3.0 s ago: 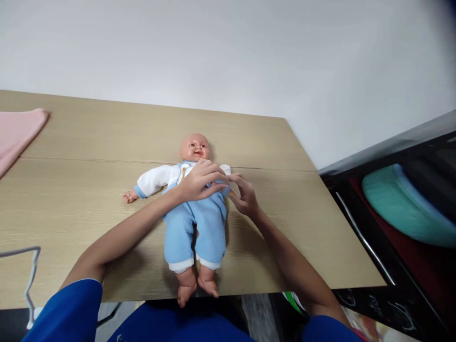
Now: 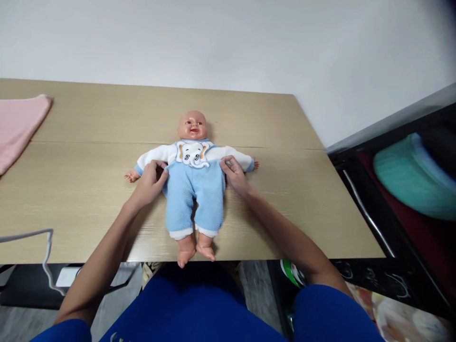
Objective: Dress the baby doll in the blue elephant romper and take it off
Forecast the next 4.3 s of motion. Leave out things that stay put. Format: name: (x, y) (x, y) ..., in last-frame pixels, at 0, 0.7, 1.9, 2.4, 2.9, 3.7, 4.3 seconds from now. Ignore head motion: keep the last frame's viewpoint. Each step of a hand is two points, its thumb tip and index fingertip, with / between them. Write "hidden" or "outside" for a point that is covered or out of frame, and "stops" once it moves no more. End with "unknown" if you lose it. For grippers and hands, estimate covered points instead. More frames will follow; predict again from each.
left hand: (168, 171)/(165, 170) (173, 162)/(168, 167) (175, 158)/(170, 157) (188, 259)/(172, 222) (178, 253)/(167, 230) (206, 250)/(202, 231) (223, 165)/(222, 148)
right hand: (219, 163)/(222, 165) (195, 230)/(190, 218) (188, 253)/(185, 226) (189, 250)/(187, 223) (200, 247)/(214, 220) (216, 248)/(229, 218) (236, 168)/(240, 152)

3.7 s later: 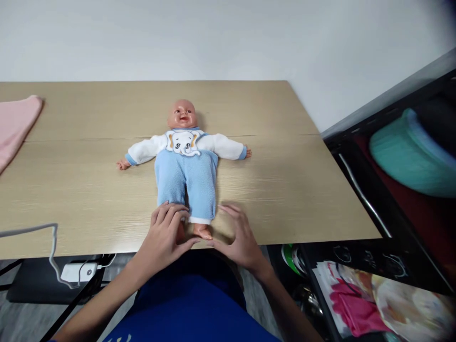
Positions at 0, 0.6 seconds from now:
left hand: (198, 238)/(193, 219) (214, 155)/(212, 138)
right hand: (210, 236)/(221, 207) (228, 158)/(233, 142)

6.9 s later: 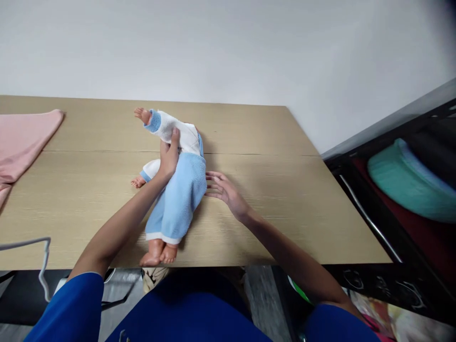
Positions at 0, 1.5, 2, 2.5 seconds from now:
baby doll: (184, 171) (206, 194) outside (183, 337)
blue elephant romper: (182, 188) (209, 213) outside (206, 304)
left hand: (178, 127)/(184, 126) (188, 192)/(172, 179) unknown
right hand: (213, 177)/(205, 175) (238, 195)/(240, 172) outside outside

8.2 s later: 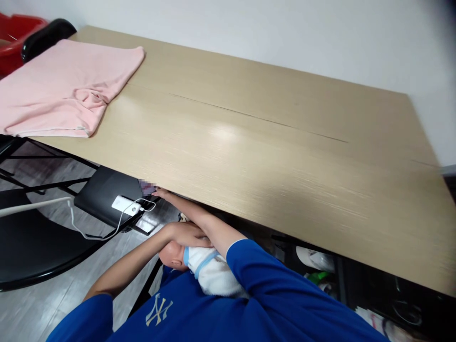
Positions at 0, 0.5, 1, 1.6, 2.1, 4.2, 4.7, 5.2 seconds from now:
baby doll: (212, 268) (221, 270) (234, 268) (235, 264) (236, 262) (222, 254) (219, 250) (217, 248)
blue elephant romper: (208, 259) (255, 268) (269, 259) (270, 260) (278, 272) (261, 260) (252, 255) (289, 268)
left hand: (214, 250)/(223, 246) (217, 247)/(221, 234) (237, 245)/(241, 235) (220, 277)/(241, 260) (210, 238)/(227, 233) (235, 225)/(230, 218) (227, 210)/(219, 205) (222, 211)/(216, 209)

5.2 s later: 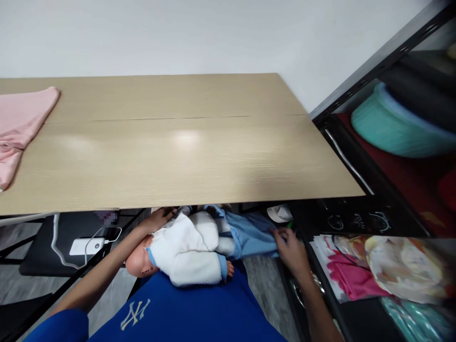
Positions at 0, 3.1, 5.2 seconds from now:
baby doll: (187, 247) (192, 171) (189, 142)
left hand: (178, 211)/(179, 211) (170, 110)/(191, 113) (179, 90)/(185, 97)
right hand: (271, 230)/(274, 234) (208, 149)/(207, 147) (215, 139)/(217, 133)

